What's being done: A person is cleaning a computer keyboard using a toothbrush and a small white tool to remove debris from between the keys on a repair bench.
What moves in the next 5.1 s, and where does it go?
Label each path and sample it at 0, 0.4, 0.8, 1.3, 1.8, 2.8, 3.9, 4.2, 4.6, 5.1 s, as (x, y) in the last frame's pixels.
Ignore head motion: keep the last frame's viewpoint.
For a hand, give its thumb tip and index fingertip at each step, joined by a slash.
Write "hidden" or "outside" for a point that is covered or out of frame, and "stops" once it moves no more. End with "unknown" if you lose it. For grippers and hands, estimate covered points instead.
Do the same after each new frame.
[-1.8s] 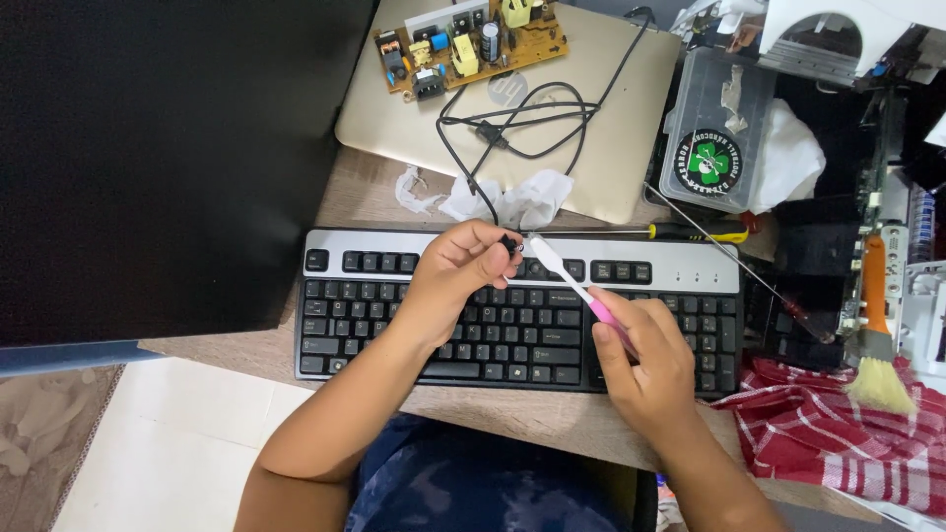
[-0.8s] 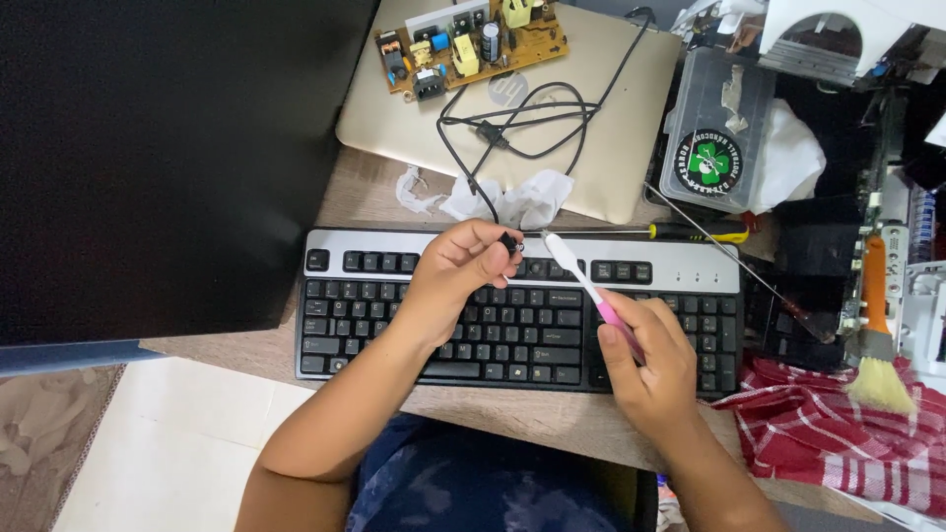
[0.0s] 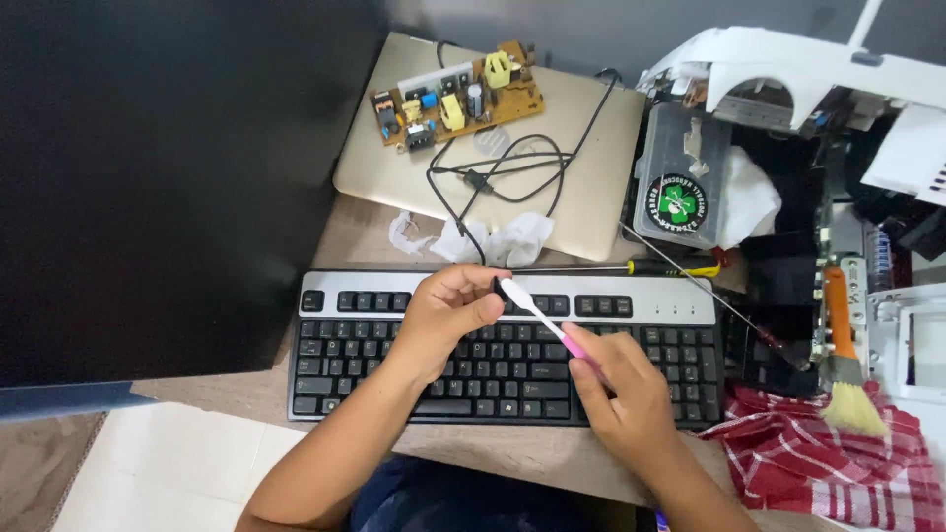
pink and white toothbrush: (568, 341) (564, 346) (567, 344) (563, 344) (585, 336) (567, 340) (564, 337) (591, 326) (573, 337) (569, 332)
right hand: (577, 365)/(569, 326) (573, 370)/(563, 331) (576, 368)/(569, 328) (576, 369)/(567, 341) (591, 367)/(591, 327) (580, 367)/(570, 330) (582, 364)/(569, 332) (598, 353)/(595, 320) (585, 367)/(578, 327) (583, 357)/(571, 328)

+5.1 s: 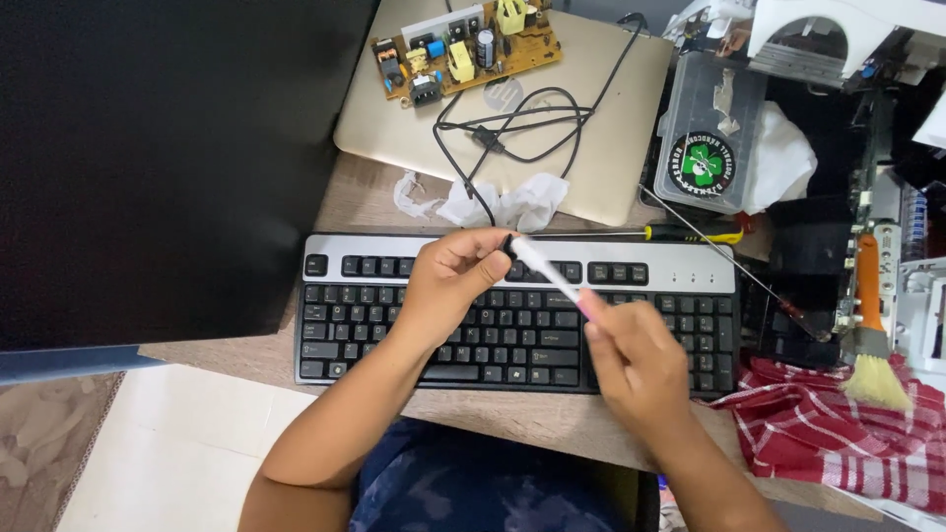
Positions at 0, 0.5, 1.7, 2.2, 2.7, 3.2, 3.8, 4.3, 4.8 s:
pink and white toothbrush: (581, 300) (574, 304) (628, 261) (635, 232) stops
black keycap: (508, 245) (508, 244) (503, 235) (532, 281) (533, 278) (538, 275) hidden hidden hidden
left hand: (510, 253)/(517, 233) (510, 255)/(517, 231) (491, 241)/(496, 244) (528, 284)/(528, 283) (522, 273)/(529, 267) (476, 242)/(493, 244) (477, 241)/(493, 242) (516, 276)/(523, 272) (544, 338)/(531, 272)
right hand: (594, 326)/(584, 296) (589, 327)/(580, 296) (643, 295)/(638, 256) (555, 306)/(536, 282) (544, 287)/(531, 267) (537, 283)/(532, 264) (527, 280)/(515, 276) (529, 284)/(529, 292) (749, 286)/(736, 257)

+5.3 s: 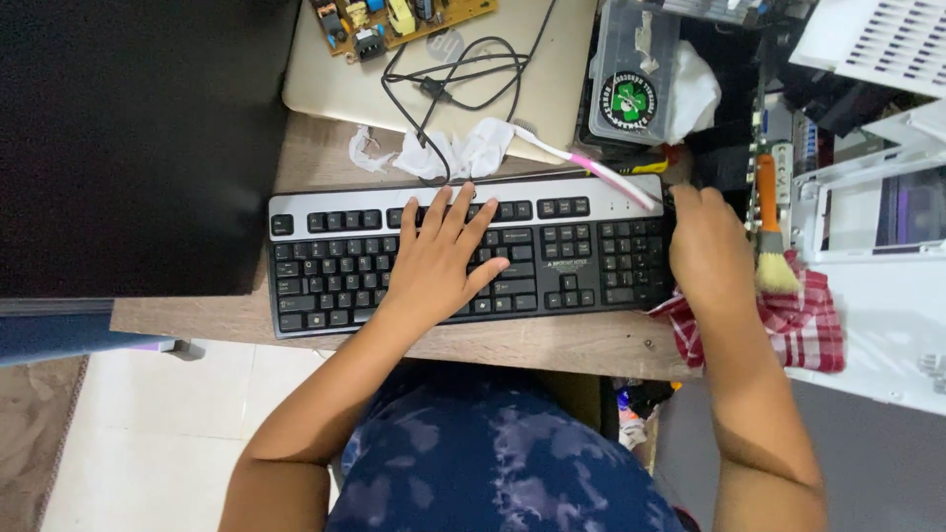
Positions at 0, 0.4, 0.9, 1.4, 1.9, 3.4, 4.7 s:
long red-handled screwdriver: (646, 184) (655, 184) (619, 263) (620, 256) (621, 248) (591, 283) (643, 274)
left hand: (506, 262)/(493, 203) (504, 262)/(495, 203) (504, 262)/(496, 201) (503, 262)/(494, 203) (517, 222)/(500, 169) (510, 213)/(506, 197) (504, 194)/(507, 178)
right hand: (689, 217)/(678, 191) (676, 206)/(658, 183) (669, 290)/(633, 268) (597, 237)/(584, 265) (660, 260)/(638, 252) (614, 306)/(604, 292) (648, 301)/(636, 271)

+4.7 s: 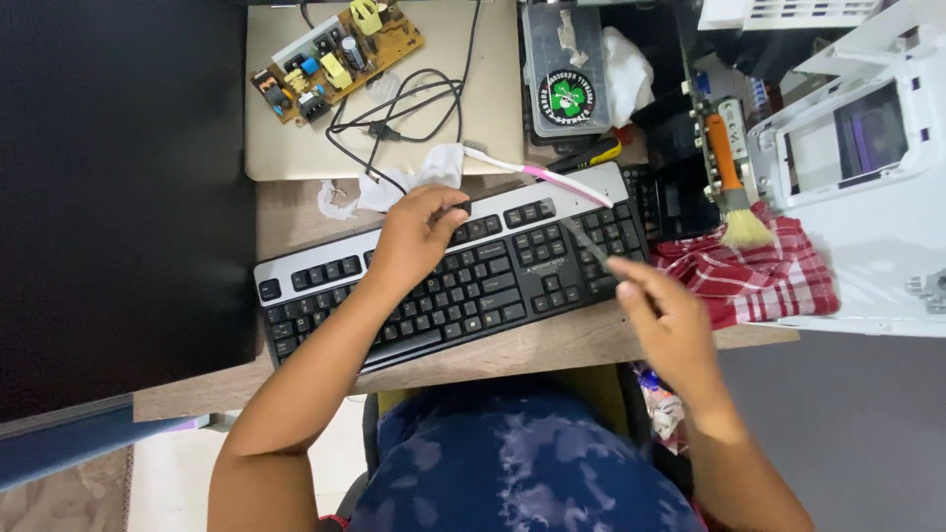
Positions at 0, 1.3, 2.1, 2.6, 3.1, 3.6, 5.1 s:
pink and white toothbrush: (540, 173) (541, 184) (521, 262) (545, 248) (527, 281) (531, 250) (529, 260)
long red-handled screwdriver: (608, 263) (569, 164) stops
left hand: (467, 215)/(466, 200) (475, 321)/(472, 306) stops
right hand: (623, 286)/(606, 260) (561, 207)/(566, 204) (543, 288)/(537, 279) (578, 277)/(559, 253) (577, 316)/(539, 288) (556, 272)/(537, 248) (565, 285)/(536, 259)

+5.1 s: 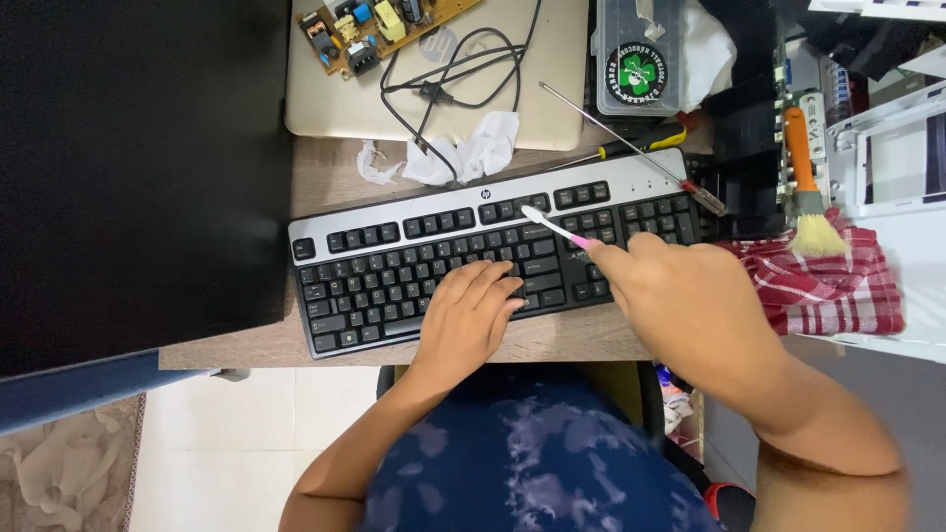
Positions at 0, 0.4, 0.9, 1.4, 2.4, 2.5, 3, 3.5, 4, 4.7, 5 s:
pink and white toothbrush: (584, 244) (607, 218) (579, 236) (567, 246) (580, 235) (592, 242) (576, 247) (562, 258) (583, 263) (589, 244) (589, 240)
right hand: (620, 275)/(591, 244) (638, 253)/(615, 216) (604, 265)/(594, 244) (593, 294)/(577, 282) (606, 255)/(588, 244) (624, 251)/(600, 252) (585, 244)/(590, 271) (550, 263)/(559, 278) (580, 270)/(589, 294) (608, 242)/(601, 258) (601, 232)/(597, 253)

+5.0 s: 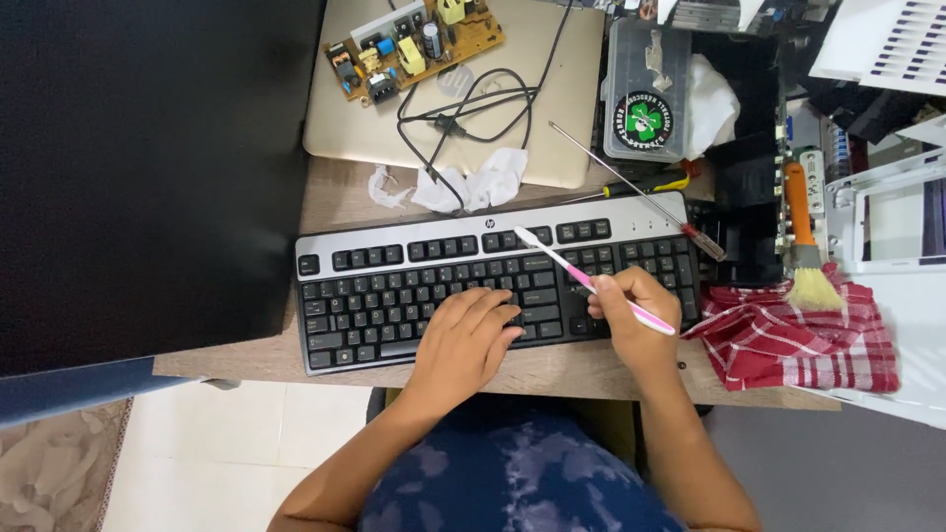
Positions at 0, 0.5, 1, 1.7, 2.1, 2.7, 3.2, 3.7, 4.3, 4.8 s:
pink and white toothbrush: (587, 281) (567, 292) (567, 296) (574, 295) (575, 294) (575, 292) (601, 285) (599, 280) (571, 303) (566, 304)
right hand: (598, 274)/(594, 294) (571, 298)/(574, 320) (562, 304)/(569, 324) (574, 299)/(580, 321) (577, 299)/(581, 320) (577, 299)/(583, 326) (611, 276)/(609, 301) (602, 278)/(611, 300) (568, 317)/(578, 330) (559, 313)/(569, 336)

